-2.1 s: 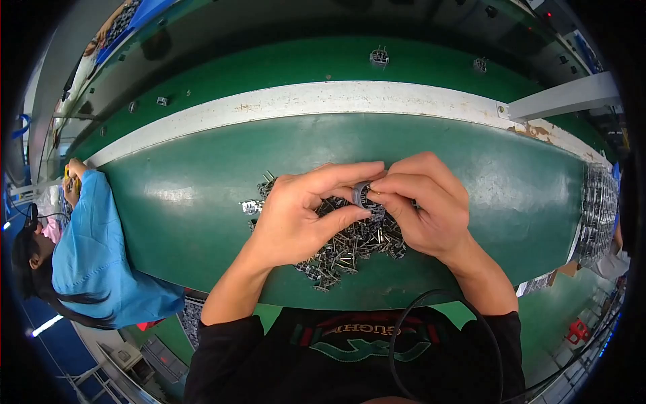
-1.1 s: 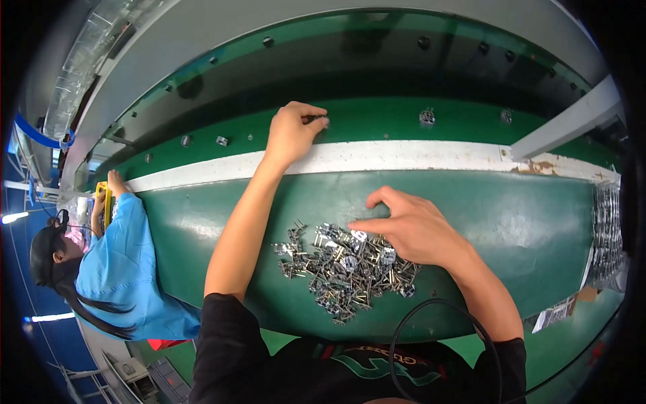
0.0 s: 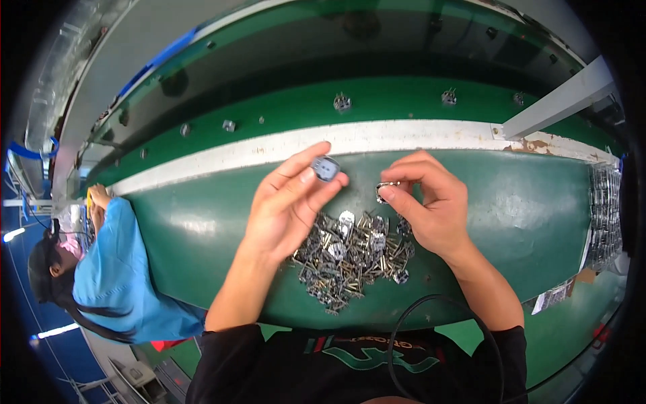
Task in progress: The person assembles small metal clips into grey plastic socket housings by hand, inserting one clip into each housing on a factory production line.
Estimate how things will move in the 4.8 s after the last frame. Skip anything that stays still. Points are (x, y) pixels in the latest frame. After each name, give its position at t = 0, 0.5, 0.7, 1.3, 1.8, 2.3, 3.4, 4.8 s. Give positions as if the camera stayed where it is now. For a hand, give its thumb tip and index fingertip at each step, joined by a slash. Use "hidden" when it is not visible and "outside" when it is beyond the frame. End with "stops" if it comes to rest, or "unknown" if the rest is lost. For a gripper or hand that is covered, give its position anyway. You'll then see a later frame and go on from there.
grey plastic socket housing: (325, 169) (368, 223) (367, 225) (366, 233) (295, 67) (418, 54) stops
grey plastic socket housing: (229, 125) (229, 125) (229, 125) (229, 125) (229, 125) (229, 125) (358, 248) (336, 240)
pronged metal clip: (386, 191) (370, 223) (368, 226) (366, 235) hidden hidden hidden hidden
pronged metal clip: hidden hidden hidden hidden hidden hidden (374, 235) (361, 231)
left hand: (305, 171)/(323, 144) (358, 243)/(359, 208) (357, 244)/(359, 212) (362, 249)/(361, 217) (293, 66)/(290, 60) (434, 157)/(456, 178) (364, 250)/(375, 219) (364, 248)/(374, 213)
right hand: (383, 192)/(384, 179) (378, 228)/(380, 219) (379, 230)/(380, 221) (378, 233)/(375, 224) (513, 160)/(506, 117) (466, 211)/(458, 196) (379, 230)/(380, 222) (376, 232)/(365, 224)

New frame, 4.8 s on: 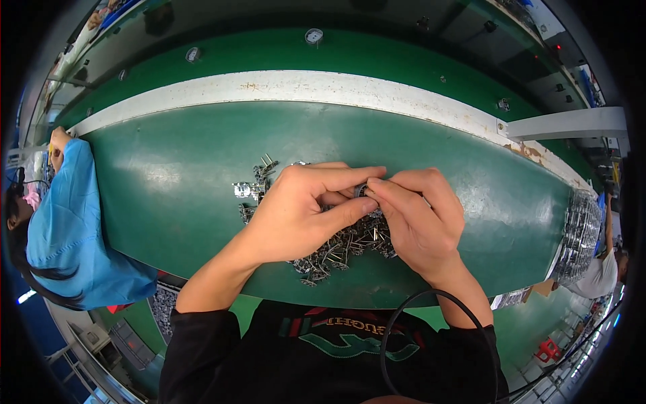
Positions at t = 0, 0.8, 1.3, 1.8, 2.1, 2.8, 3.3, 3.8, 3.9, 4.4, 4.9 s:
grey plastic socket housing: (360, 192) (317, 3) (461, 32) (461, 32) (461, 32) (461, 32) (461, 32) (461, 32) (461, 32) (461, 32) hidden
grey plastic socket housing: (314, 36) (314, 36) (360, 48) (388, 159) (391, 181) (407, 173) (286, 3) outside stops
grey plastic socket housing: (193, 55) (193, 55) (193, 55) (193, 55) (193, 55) (193, 55) (193, 55) (335, 40) (353, 50) (437, 183) (431, 179)
pronged metal clip: hidden (402, 157) (429, 144) (410, 176) (398, 181) (387, 172) hidden hidden hidden hidden hidden
pronged metal clip: hidden hidden hidden hidden hidden hidden (397, 196) (422, 168) (434, 167) (413, 177) (404, 173)
left hand: (365, 210)/(382, 172) (307, 1)/outside (355, 58)/(367, 42) (378, 177)/(388, 142) (380, 200)/(390, 165) (383, 188)/(399, 151) (282, 5)/(280, 2) (311, 61)/(330, 41) (327, 71)/(336, 46) (392, 195)/(399, 145) (388, 180)/(398, 141)
right hand: (381, 195)/(377, 182) (397, 156)/(399, 155) (433, 146)/(427, 130) (411, 176)/(419, 165) (405, 180)/(413, 172) (399, 178)/(399, 163) (399, 194)/(398, 183) (418, 178)/(409, 164) (423, 174)/(416, 156) (410, 176)/(417, 164) (406, 174)/(411, 162)

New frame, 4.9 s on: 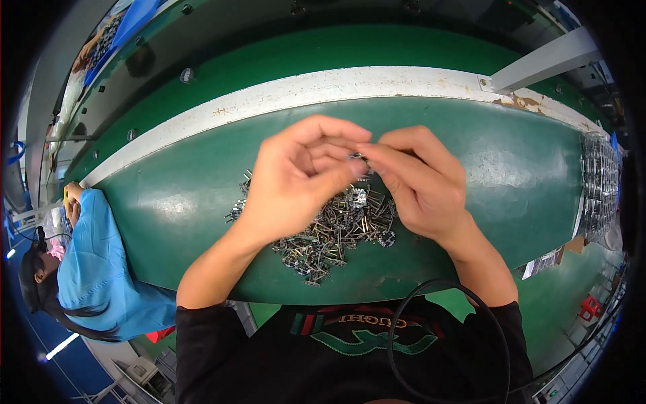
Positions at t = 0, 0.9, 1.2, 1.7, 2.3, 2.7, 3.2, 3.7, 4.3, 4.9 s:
grey plastic socket housing: (357, 166) (367, 23) stops
grey plastic socket housing: (187, 75) (205, 69) (282, 78) (356, 172) (318, 103) (239, 61) (263, 48) stops
grey plastic socket housing: hidden hidden hidden hidden hidden hidden hidden (258, 65) (352, 188) (289, 75)
pronged metal clip: (362, 162) (367, 21) stops
pronged metal clip: hidden (367, 172) (375, 158) (363, 169) (322, 104) (238, 57) (264, 46) stops
pronged metal clip: hidden hidden hidden hidden (407, 187) (413, 187) (401, 140) (390, 139) (358, 181) (294, 76)
left hand: (358, 171)/(360, 129) (203, 74)/(213, 54) (289, 99)/(288, 72) (360, 182)/(356, 154) (305, 112)/(309, 96) (235, 55)/(230, 56) (197, 16)/(192, 11) (258, 75)/(260, 47) (365, 202)/(349, 161) (280, 80)/(286, 66)
right hand: (377, 160)/(374, 147) (374, 172)/(367, 163) (379, 157)/(382, 146) (374, 165)/(377, 157) (412, 156)/(400, 138) (416, 185)/(415, 176) (401, 139)/(400, 131) (396, 143)/(394, 131) (366, 179)/(372, 174) (383, 156)/(364, 145)

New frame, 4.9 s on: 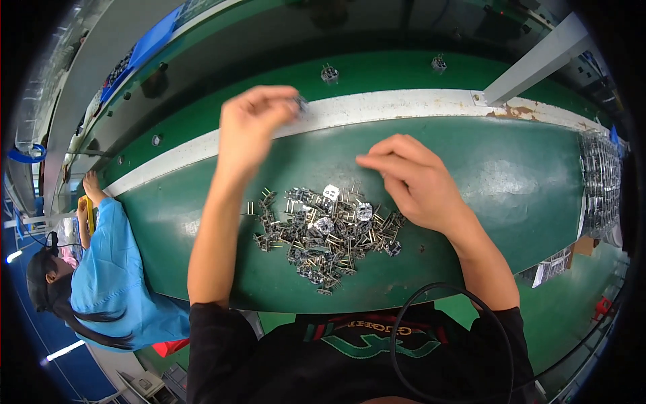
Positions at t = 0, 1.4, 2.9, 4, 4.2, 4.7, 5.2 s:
grey plastic socket housing: (298, 105) (354, 36) stops
grey plastic socket housing: hidden (349, 175) (265, 72) (354, 58) stops
grey plastic socket housing: (156, 139) (156, 139) (156, 139) (303, 136) (333, 170) (345, 192) (292, 90)
pronged metal clip: hidden (366, 174) hidden (297, 57) stops
pronged metal clip: hidden hidden (353, 199) (369, 174) (362, 175) (356, 195) (296, 92)
left hand: (290, 109)/(294, 96) (340, 189)/(344, 161) (262, 70)/(257, 67) (320, 148)/(317, 123) (351, 186)/(348, 156) (357, 211)/(360, 181) (295, 93)/(296, 84)
right hand: (384, 174)/(365, 165) (370, 179)/(363, 160) (357, 202)/(351, 189) (373, 172)/(370, 161) (372, 170)/(371, 159) (370, 193)/(365, 186) (371, 208)/(362, 201)

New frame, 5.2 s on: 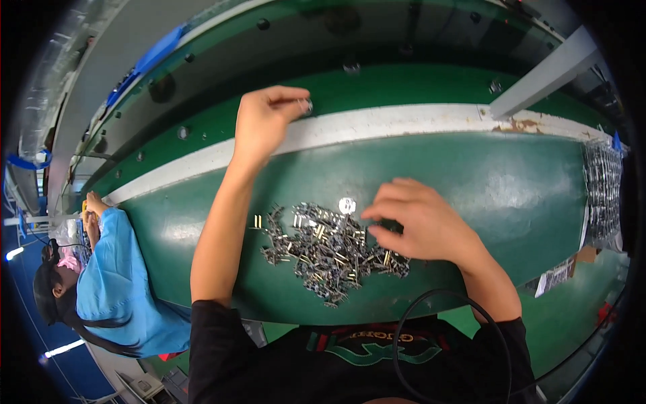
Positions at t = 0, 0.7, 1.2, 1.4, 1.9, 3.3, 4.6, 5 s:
grey plastic socket housing: (303, 105) (321, 54) (321, 54) (321, 54) (321, 54) (321, 54) hidden hidden
grey plastic socket housing: hidden hidden (256, 95) (358, 154) (346, 214) (390, 69) stops
grey plastic socket housing: (183, 132) (183, 132) (183, 132) (183, 132) (183, 132) (253, 103) (342, 150) (296, 81)
pronged metal clip: hidden (384, 210) (393, 190) (397, 183) (357, 218) (378, 65) stops
pronged metal clip: hidden hidden hidden hidden hidden (379, 214) (343, 148) (299, 77)
left hand: (305, 106)/(306, 96) (269, 19)/(275, 8) (235, 98)/(239, 86) (303, 178)/(305, 148) (358, 239)/(351, 208) (248, 112)/(263, 94) (325, 137)/(332, 123) (281, 81)/(281, 77)
right hand: (380, 224)/(371, 216) (389, 208)/(375, 208) (368, 206)/(363, 201) (387, 192)/(385, 180) (370, 219)/(372, 212) (381, 212)/(372, 204) (380, 194)/(367, 176) (368, 221)/(361, 215)

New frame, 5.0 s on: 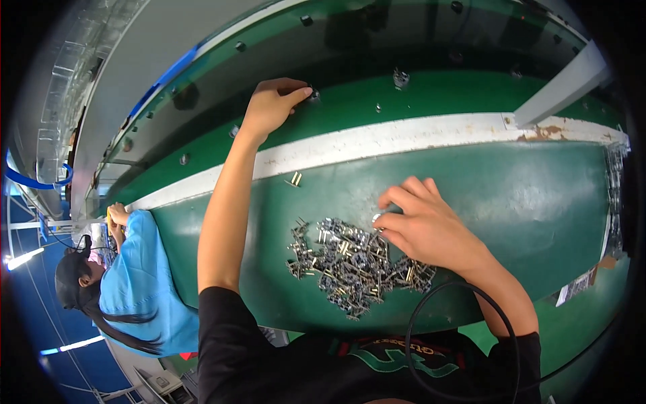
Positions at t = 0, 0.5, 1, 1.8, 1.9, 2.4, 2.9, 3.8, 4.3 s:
grey plastic socket housing: (234, 131) (242, 128) (343, 223) (370, 237) (361, 233) (266, 114) (296, 108) stops
grey plastic socket housing: (184, 159) (184, 159) (184, 159) (184, 159) (184, 159) (184, 159) (208, 146) (387, 200) (379, 186)
pronged metal clip: (315, 94) (346, 95) (346, 95) (346, 95) (346, 95) (346, 95) (346, 95) (346, 95) hidden
pronged metal clip: (378, 220) (395, 236) (392, 239) (379, 234) (369, 230) (325, 153) (295, 106) stops
pronged metal clip: (294, 180) (294, 180) (294, 180) (294, 180) (294, 180) (294, 180) (336, 177) (397, 199) (390, 185)
left hand: (300, 90)/(300, 86) (247, 129)/(244, 120) (354, 236)/(354, 205) (372, 251)/(368, 207) (361, 243)/(357, 204) (257, 114)/(253, 107) (243, 138)/(235, 126) (383, 217)/(398, 185) (376, 194)/(387, 172)
right hand: (390, 234)/(384, 228) (400, 240)/(390, 229) (386, 245)/(389, 233) (383, 239)/(374, 230) (385, 240)/(369, 230) (355, 223)/(334, 219) (343, 178)/(340, 175) (401, 200)/(400, 193) (405, 203)/(388, 181)

